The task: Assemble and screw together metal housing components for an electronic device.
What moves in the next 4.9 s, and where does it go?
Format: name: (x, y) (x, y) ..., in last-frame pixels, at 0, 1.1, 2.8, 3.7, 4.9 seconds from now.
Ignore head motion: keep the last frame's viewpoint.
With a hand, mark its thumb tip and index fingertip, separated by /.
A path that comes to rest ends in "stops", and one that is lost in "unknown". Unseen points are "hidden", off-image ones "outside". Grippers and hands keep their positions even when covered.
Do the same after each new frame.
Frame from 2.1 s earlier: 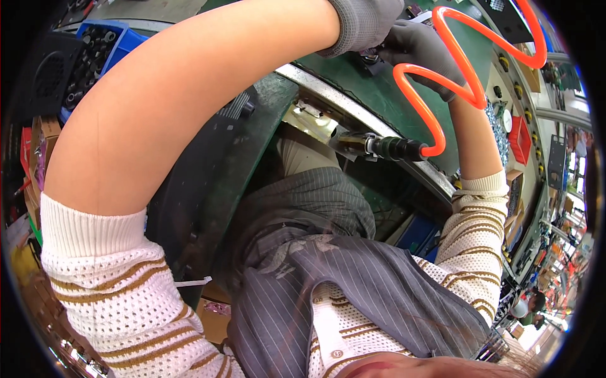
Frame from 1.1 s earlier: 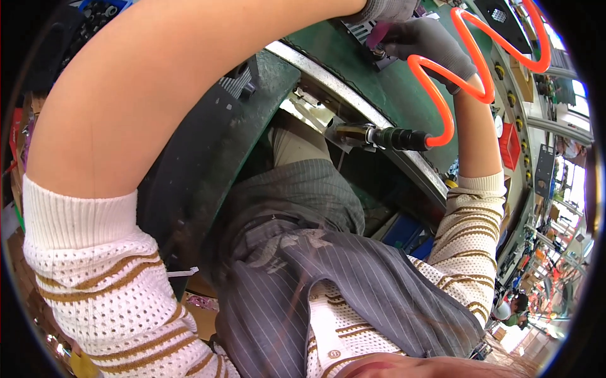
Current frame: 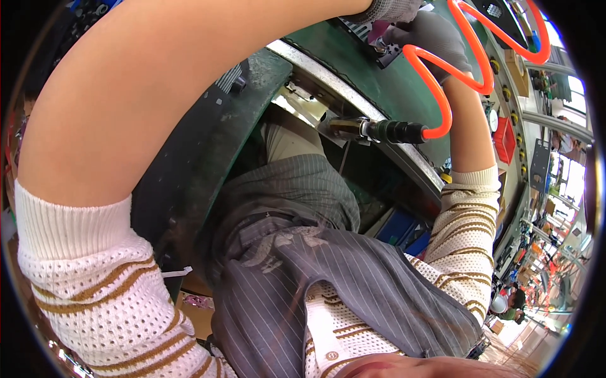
black metal housing base with fan and white cable: hidden (146, 336) (146, 336) (146, 311) (145, 312)
black front panel with knobs and vents: (374, 43) (355, 18) (76, 310) (75, 246) (78, 262)
pink-sleeved metal strip: (379, 31) (383, 5) hidden (124, 284) hidden
left hand: (412, 4)/outside (42, 229)/(34, 188) (166, 333)/(148, 325) (148, 329)/(131, 318) (91, 274)/(69, 243)

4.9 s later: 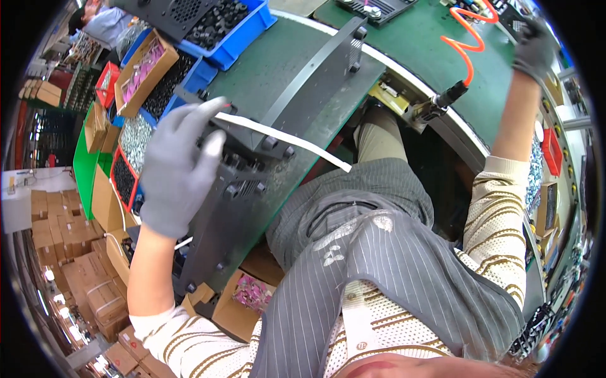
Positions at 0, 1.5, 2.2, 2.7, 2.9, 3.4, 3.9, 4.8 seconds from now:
black metal housing base with fan and white cable: (308, 90) (318, 84) (322, 85) (303, 107) stops
black front panel with knobs and vents: (377, 9) (338, 11) (306, 17) (309, 23) stops
left hand: (217, 135)/(219, 100) (292, 116)/(283, 98) (296, 114)/(286, 94) (107, 180)/(108, 174) (121, 200)/(117, 196) (130, 166)/(121, 161) (127, 180)/(124, 178) (107, 188)/(109, 179)

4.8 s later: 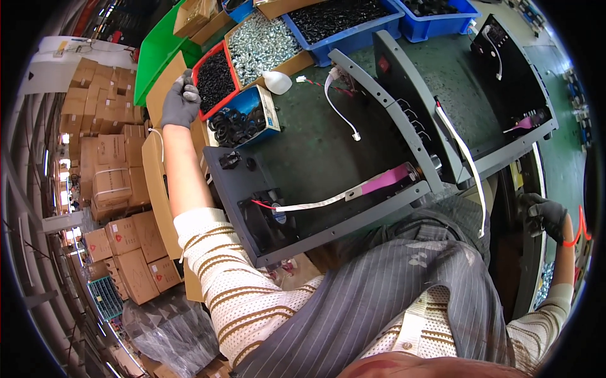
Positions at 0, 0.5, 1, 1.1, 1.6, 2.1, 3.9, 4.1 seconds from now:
pneumatic screwdriver with orange coiled hose: (528, 208) (530, 206) (537, 225) (518, 223) (549, 237) (551, 238) (564, 203) (560, 214)
black metal housing base with fan and white cable: (502, 156) (502, 156) (502, 156) (502, 156) (502, 156) (502, 156) (509, 145) (512, 149)
left hand: (182, 79)/(188, 70) (230, 15)/(248, 14) (449, 43)/(457, 38) (491, 66)/(494, 65) (534, 108)/(529, 122) (556, 129)/(550, 140) (522, 121)/(507, 97) (509, 72)/(500, 73)
right hand: (534, 214)/(525, 198) (528, 212)/(522, 207) (519, 256)/(520, 227) (500, 241)/(505, 206) (530, 265)/(525, 216) (533, 269)/(528, 220) (543, 216)/(539, 197) (539, 230)/(535, 201)

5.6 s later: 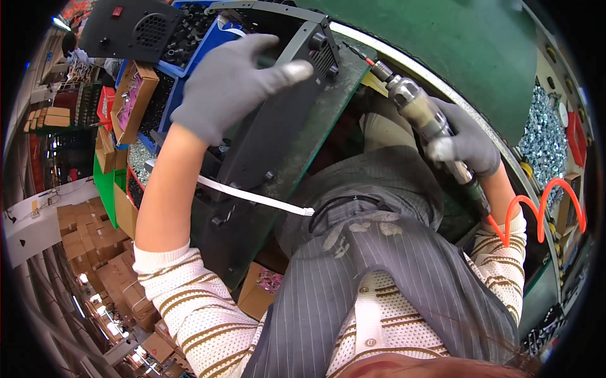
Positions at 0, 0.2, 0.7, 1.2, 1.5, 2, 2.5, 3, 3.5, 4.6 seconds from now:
pneumatic screwdriver with orange coiled hose: (423, 115) (414, 107) (407, 96) (405, 96) (401, 135) (375, 140) (371, 144) (404, 112) (398, 105) (394, 124)
black metal housing base with fan and white cable: (275, 123) (273, 118) (277, 116) (274, 115) (274, 115) (274, 115) (274, 115) (272, 124) (273, 123) (282, 94)
black front panel with knobs and vents: (275, 19) (268, 20) (275, 18) (269, 18) (269, 18) (269, 18) (269, 18) (272, 19) (277, 20) (287, 9)
left hand: (306, 67)/(279, 52) (314, 77)/(287, 75) (308, 82)/(287, 84) (296, 66)/(289, 72) (235, 74)/(253, 67) (244, 63)/(264, 61) (255, 63)/(278, 63) (302, 102)/(283, 97) (294, 104)/(281, 102) (297, 74)/(267, 69)
right hand: (436, 157)/(405, 114) (423, 138)/(402, 107) (413, 125)/(396, 95) (413, 131)/(399, 99) (408, 174)/(391, 130) (386, 194)/(363, 135) (400, 204)/(352, 147) (408, 142)/(398, 107) (405, 133)/(393, 99) (392, 150)/(391, 124)

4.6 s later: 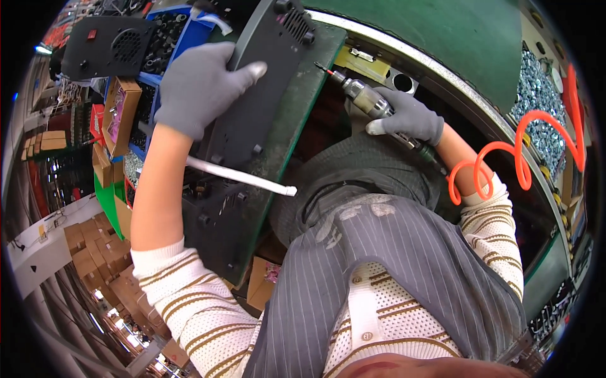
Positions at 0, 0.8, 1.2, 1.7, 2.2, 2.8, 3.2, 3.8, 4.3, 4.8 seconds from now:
pneumatic screwdriver with orange coiled hose: (373, 104) (352, 170) (341, 201) (326, 216) (301, 218) (291, 216) (291, 207) (333, 199) (339, 196) (338, 202)
black front panel with knobs and vents: (199, 189) (199, 189) (199, 189) (199, 189) (199, 189) (185, 171) (183, 162) (188, 168) stops
black front panel with knobs and vents: (246, 8) (305, 11) hidden hidden hidden hidden hidden hidden hidden hidden
left hand: (262, 68)/(235, 68) (276, 203)/(285, 186) (264, 193)/(273, 176) (247, 197)/(265, 187) (242, 230)/(253, 218) (198, 198)/(200, 216) (198, 193)/(200, 213) (264, 207)/(274, 184) (260, 186)/(266, 167) (248, 185)/(266, 175)
right hand: (372, 130)/(370, 105) (360, 198)/(347, 172) (356, 237)/(335, 202) (339, 248)/(319, 218) (317, 255)/(302, 220) (296, 247)/(290, 219) (296, 244)/(292, 211) (341, 238)/(327, 194) (347, 237)/(336, 191) (352, 239)/(335, 202)

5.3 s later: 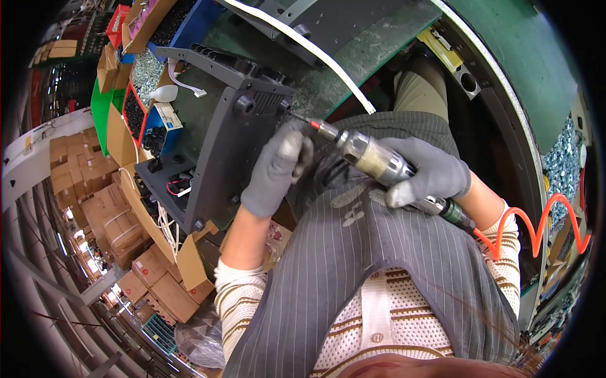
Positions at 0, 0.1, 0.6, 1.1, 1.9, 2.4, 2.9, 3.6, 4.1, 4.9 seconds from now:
pneumatic screwdriver with orange coiled hose: (379, 162) (371, 150) (357, 143) (353, 140) (374, 147) (375, 162) (373, 167) (373, 166) (366, 137) (365, 137)
black metal housing base with fan and white cable: (220, 159) (220, 159) (225, 163) (223, 170) (225, 161) (225, 161) (225, 161) (225, 161) (225, 161) (239, 148)
black front panel with knobs and vents: (227, 66) (227, 66) (227, 64) (219, 67) (222, 66) (222, 66) (222, 66) (222, 66) (222, 66) (272, 65)
left hand: (300, 137)/(313, 131) (294, 153)/(290, 136) (251, 138)/(251, 119) (249, 128)/(242, 112) (289, 126)/(303, 117) (274, 118)/(298, 143) (275, 115)/(305, 128) (276, 122)/(308, 122) (209, 94)/(218, 96) (265, 105)/(274, 98)
right hand: (389, 205)/(373, 167) (377, 192)/(367, 156) (359, 173)/(349, 150) (354, 175)/(347, 144) (384, 187)/(367, 141) (384, 205)/(366, 158) (382, 212)/(367, 170) (394, 204)/(361, 175) (366, 165)/(356, 137) (365, 170)/(355, 129)

